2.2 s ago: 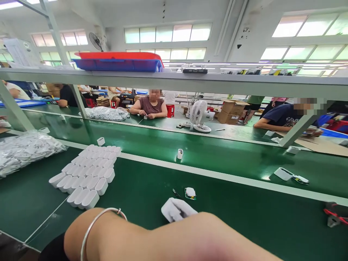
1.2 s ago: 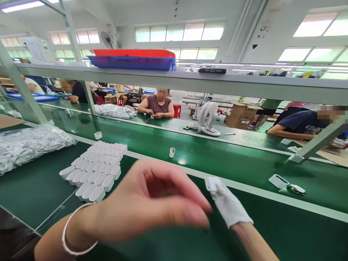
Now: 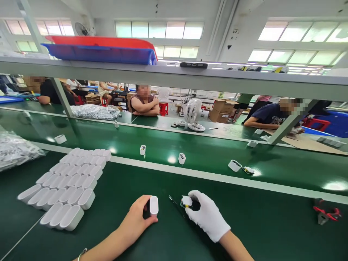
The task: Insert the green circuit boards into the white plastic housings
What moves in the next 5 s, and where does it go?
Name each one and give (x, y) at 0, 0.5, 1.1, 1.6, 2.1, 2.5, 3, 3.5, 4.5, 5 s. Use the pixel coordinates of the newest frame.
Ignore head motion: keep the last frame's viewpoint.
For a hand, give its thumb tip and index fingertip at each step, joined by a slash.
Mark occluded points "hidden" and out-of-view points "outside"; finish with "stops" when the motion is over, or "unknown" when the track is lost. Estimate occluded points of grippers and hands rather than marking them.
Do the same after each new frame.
white plastic housing: (154, 205) (157, 210) (156, 222) (157, 229) (159, 227) (165, 236) (165, 233) (160, 223) stops
green circuit board with white cap: (186, 202) (173, 216) (171, 217) (167, 225) (164, 225) (168, 235) (166, 233) (161, 222) stops
black tweezers: (177, 207) (177, 207) (177, 207) (177, 207) (177, 207) (177, 207) (177, 207) (172, 207) (169, 214) (167, 218)
left hand: (154, 216)/(155, 198) (144, 215)/(155, 192) (148, 229)/(159, 195) (153, 236)/(163, 218) (152, 234)/(164, 213) (163, 242)/(172, 219) (161, 244)/(174, 220) (159, 227)/(167, 214) (159, 236)/(167, 218) (157, 235)/(169, 217)
right hand: (189, 205)/(187, 198) (179, 220)/(173, 209) (177, 223)/(172, 211) (177, 230)/(168, 221) (173, 230)/(162, 222) (167, 239)/(159, 218) (165, 229)/(164, 221) (180, 210)/(173, 206) (183, 215)/(171, 211) (181, 218)/(169, 216)

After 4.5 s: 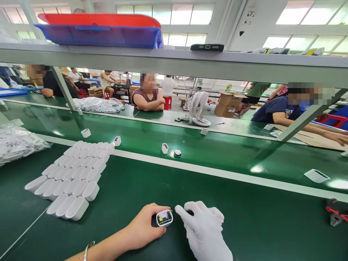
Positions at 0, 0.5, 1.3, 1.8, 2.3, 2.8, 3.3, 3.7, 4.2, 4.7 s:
white plastic housing: (164, 218) (165, 220) (151, 232) (173, 165) (164, 152) stops
green circuit board with white cap: (164, 217) (166, 220) (150, 231) (175, 164) (165, 151) stops
green circuit board with white cap: (177, 153) (177, 153) (177, 153) (177, 153) (135, 145) (135, 163) (155, 227) (164, 210) (168, 207) (173, 213)
white plastic housing: hidden hidden hidden (105, 165) (134, 175) (134, 174) (149, 200) (153, 198) (156, 212) (162, 221)
black tweezers: (174, 210) (172, 213) (196, 203) stops
left hand: (163, 230)/(171, 213) (161, 229)/(173, 212) (122, 178)/(122, 164) (104, 167)/(108, 166) (136, 177)/(135, 166) (137, 176)/(132, 163) (157, 207)/(152, 191) (151, 203)/(154, 178) (157, 217)/(163, 196) (165, 230)/(169, 205)
right hand: (188, 212)/(176, 207) (186, 214)/(173, 212) (170, 225)/(162, 212) (178, 160)/(180, 156) (142, 150)/(146, 140) (149, 162)/(145, 157) (170, 223)/(163, 200) (169, 214)/(170, 198) (173, 225)/(171, 211) (169, 227)/(164, 196)

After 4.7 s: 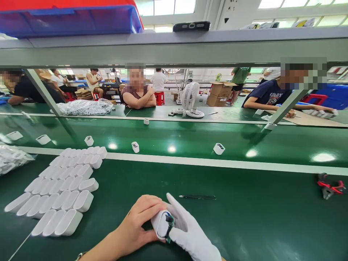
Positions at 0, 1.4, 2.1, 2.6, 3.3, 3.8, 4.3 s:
green circuit board with white cap: (166, 225) (154, 209) (151, 210) (154, 215) (153, 221) hidden hidden
white plastic housing: (162, 224) (156, 208) (157, 209) (157, 210) (158, 210) (179, 171) (192, 149)
black tweezers: (197, 197) (168, 203) (161, 202) (162, 202) (176, 197) (194, 205) hidden
left hand: (165, 233)/(167, 206) (156, 207)/(162, 197) (157, 211)/(161, 190) (158, 211)/(161, 192) (159, 213)/(162, 196) (133, 181)/(139, 173) (110, 146)/(104, 145)
right hand: (169, 231)/(162, 196) (189, 206)/(172, 203) (173, 201)/(164, 204) (173, 201)/(164, 204) (191, 200)/(178, 197) unknown

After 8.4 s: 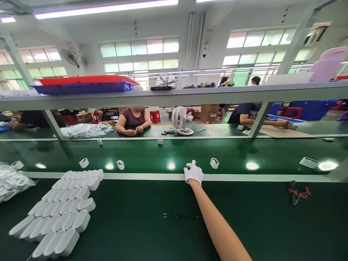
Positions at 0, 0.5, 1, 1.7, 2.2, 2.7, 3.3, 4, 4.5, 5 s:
green circuit board with white cap: (188, 167) (180, 177) (181, 190) (158, 215) (152, 226) (153, 226) (153, 232) (156, 222) (157, 235) (158, 243)
white plastic housing: (67, 243) (67, 243) (49, 248) (153, 221) (150, 227) (152, 226) (156, 231) (157, 218) (160, 230) (161, 237)
right hand: (186, 167)/(190, 161) (179, 179)/(179, 175) (179, 192)/(181, 186) (161, 220)/(159, 207) (158, 227)/(149, 218) (158, 227)/(149, 223) (147, 229)/(149, 225) (151, 225)/(156, 215) (157, 243)/(161, 241) (155, 246)/(162, 245)

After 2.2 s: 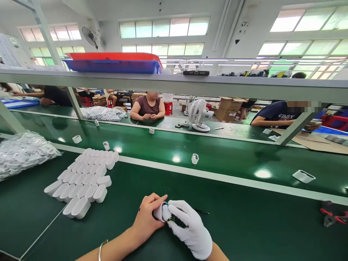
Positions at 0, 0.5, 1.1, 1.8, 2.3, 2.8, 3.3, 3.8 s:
green circuit board with white cap: (167, 213) (168, 214) (167, 218) (170, 210) (170, 222) (171, 229) (166, 211) (165, 210)
white plastic housing: (161, 212) (162, 211) (167, 217) (169, 206) (171, 217) (171, 223) (166, 212) (165, 210)
black tweezers: (201, 212) (201, 212) (201, 212) (201, 212) (201, 212) (201, 212) (192, 209) (174, 206)
left hand: (160, 216)/(168, 195) (160, 213)/(169, 195) (171, 230)/(173, 202) (170, 216)/(169, 197) (169, 228)/(171, 204) (169, 234)/(168, 219) (167, 219)/(168, 214) (164, 217)/(166, 212)
right hand: (172, 215)/(166, 206) (173, 215)/(165, 210) (163, 215)/(163, 211) (167, 213)/(171, 204) (170, 228)/(174, 228) (168, 231)/(175, 232) (176, 203)/(179, 213) (181, 204)/(174, 204)

